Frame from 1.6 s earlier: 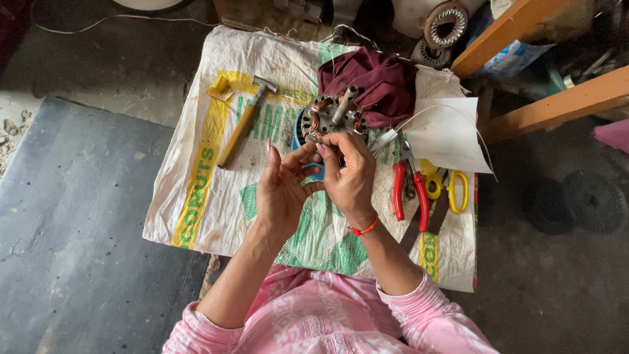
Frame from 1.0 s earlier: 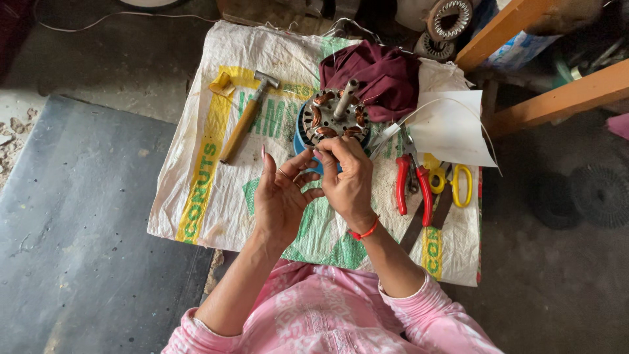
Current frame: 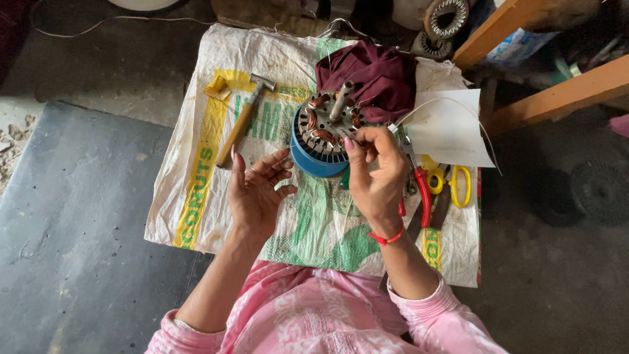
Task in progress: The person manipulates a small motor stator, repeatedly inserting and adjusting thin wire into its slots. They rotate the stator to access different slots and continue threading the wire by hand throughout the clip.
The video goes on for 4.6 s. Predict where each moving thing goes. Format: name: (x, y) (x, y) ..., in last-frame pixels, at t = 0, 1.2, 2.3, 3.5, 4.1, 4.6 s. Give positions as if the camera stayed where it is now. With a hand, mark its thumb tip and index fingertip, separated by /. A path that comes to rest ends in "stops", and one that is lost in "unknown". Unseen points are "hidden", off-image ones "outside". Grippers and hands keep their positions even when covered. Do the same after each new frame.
small metal blade: (349, 136) (313, 139) (300, 164) (306, 146) (314, 140) (299, 182)
thin copper wire: hidden (304, 170) (299, 178) (301, 172) (303, 171) (300, 184)
left hand: (232, 156)/(286, 154) (297, 187)/(297, 189) stops
right hand: (348, 139)/(355, 141) (320, 143)/(322, 137) (303, 165)/(304, 161) (311, 147)/(312, 145) (320, 143)/(321, 139) (308, 183)/(308, 180)

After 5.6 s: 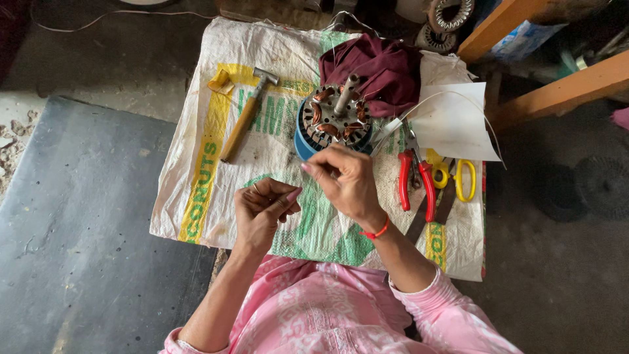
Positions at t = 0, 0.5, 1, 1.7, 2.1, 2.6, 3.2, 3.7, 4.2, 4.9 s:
small metal blade: (305, 165) (305, 153) (313, 145) (322, 144) (298, 171) (295, 169) (305, 160) (308, 165) (306, 150) (314, 168)
thin copper wire: (303, 178) (303, 175) (305, 174) (314, 171) (299, 175) (295, 174) (302, 173) stops
left hand: (296, 191)/(297, 192) (296, 191)/(296, 193) (296, 192)/(296, 194) (305, 188)/(303, 185) (289, 184)/(288, 183) (285, 184)/(284, 183) (291, 187)/(289, 184) (298, 213)/(299, 206) (292, 216)/(287, 210) (291, 184)/(291, 179)
right hand: (308, 163)/(311, 168) (312, 154)/(317, 159) (316, 144)/(321, 149) (319, 151)/(322, 149) (305, 173)/(304, 170) (306, 175)/(302, 170) (311, 167)/(312, 166) (312, 170)/(315, 164) (310, 154)/(312, 149) (317, 171)/(319, 173)

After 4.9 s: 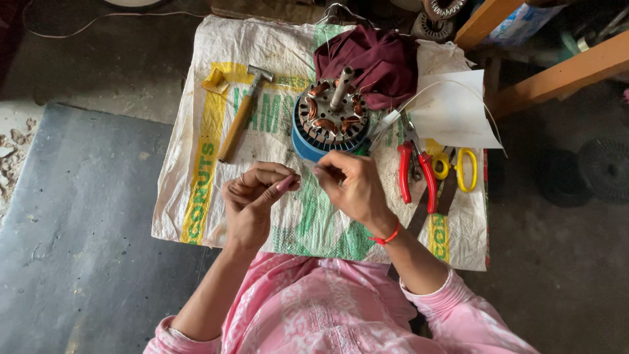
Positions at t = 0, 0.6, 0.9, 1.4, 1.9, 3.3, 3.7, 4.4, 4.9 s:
small metal blade: (311, 165) (294, 163) (298, 146) (303, 138) (312, 137) (295, 160) (313, 134) (318, 142) (293, 153)
thin copper wire: (302, 170) (296, 170) (293, 162) stops
left hand: (287, 183)/(287, 178) (285, 183)/(285, 179) (279, 181)/(278, 178) (279, 181)/(279, 178) (279, 181)/(279, 179) (272, 179)/(273, 177) (276, 180)/(275, 177) stops
right hand: (313, 168)/(316, 170) (302, 157)/(305, 166) (306, 150)/(307, 158) (311, 142)/(313, 151) (314, 138)/(318, 150) (300, 162)/(298, 163) (317, 137)/(318, 138) (326, 149)/(326, 155) (303, 152)/(302, 159)

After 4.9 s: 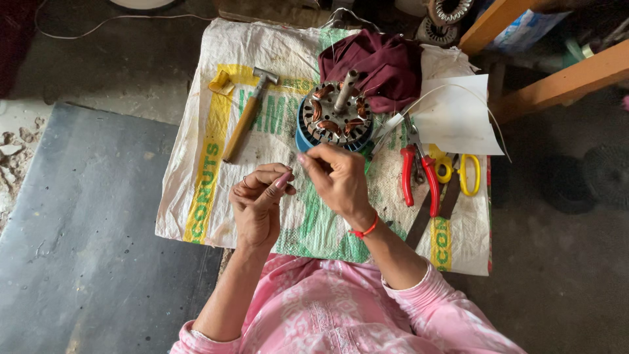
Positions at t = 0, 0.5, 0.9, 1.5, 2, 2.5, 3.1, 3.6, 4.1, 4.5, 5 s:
small metal blade: (297, 153) (294, 156) (288, 163) (288, 167) (296, 167) (311, 153) (318, 148) (291, 162) (294, 152) (306, 129) (337, 119)
left hand: (283, 181)/(282, 178) (281, 180)/(281, 176) (279, 179)/(280, 177) (278, 179)/(279, 176) (291, 185)/(291, 179) (295, 190)/(298, 184) (277, 179)/(277, 175) (277, 180)/(278, 178) (276, 179)/(277, 177) (279, 181)/(279, 179) (295, 190)/(298, 189)
right hand: (306, 153)/(306, 159) (301, 160)/(301, 165) (299, 167)/(301, 171) (300, 172)/(301, 174) (305, 172)/(306, 170) (315, 157)/(323, 160) (322, 149)/(323, 149) (299, 165)/(293, 156) (297, 155)/(294, 146) (312, 134)/(310, 122) (339, 125)/(335, 114)

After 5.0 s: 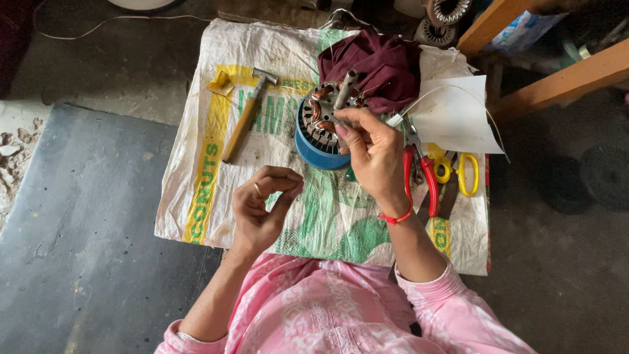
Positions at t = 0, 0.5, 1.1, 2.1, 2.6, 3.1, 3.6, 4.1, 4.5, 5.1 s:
small metal blade: (336, 120) (320, 131) (313, 137) (390, 126) (385, 124) (384, 125) stops
left hand: (296, 190)/(298, 189) (297, 215)/(301, 199) (292, 214)/(294, 203) (348, 223)/(353, 208) (334, 142)/(331, 120) (330, 139)/(334, 111) (332, 138)/(328, 110) (336, 134)/(334, 119) (333, 135)/(329, 114) (350, 122)/(351, 104)
right hand: (339, 125)/(334, 114) (320, 135)/(319, 125) (316, 139)/(313, 130) (384, 124)/(388, 126) (379, 127)/(383, 129) (377, 127)/(379, 128) stops

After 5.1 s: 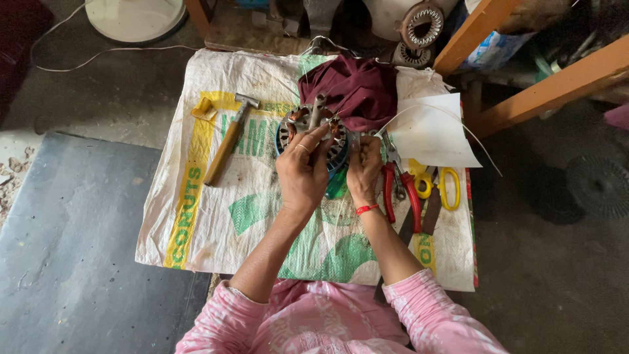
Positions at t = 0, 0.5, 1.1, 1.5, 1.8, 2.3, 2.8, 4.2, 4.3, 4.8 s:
small metal blade: (360, 140) (360, 138) (359, 138) (360, 139) (368, 143) (319, 163) (312, 159) (300, 199) (301, 184) (298, 192)
left hand: (326, 140)/(326, 123) (327, 145)/(323, 120) (310, 144)/(313, 131) (314, 184)/(314, 182) (314, 202)/(316, 195) (306, 196)/(304, 189) (308, 203)/(313, 199) (301, 208)/(304, 205) stops
right hand: (354, 140)/(356, 144) (355, 139)/(357, 140) (354, 138)/(355, 142) (354, 141)/(356, 142) (365, 142)/(365, 144) (328, 168)/(332, 165) (318, 164)/(318, 156) (309, 204)/(304, 197) (308, 188)/(305, 182) (301, 197)/(300, 190)

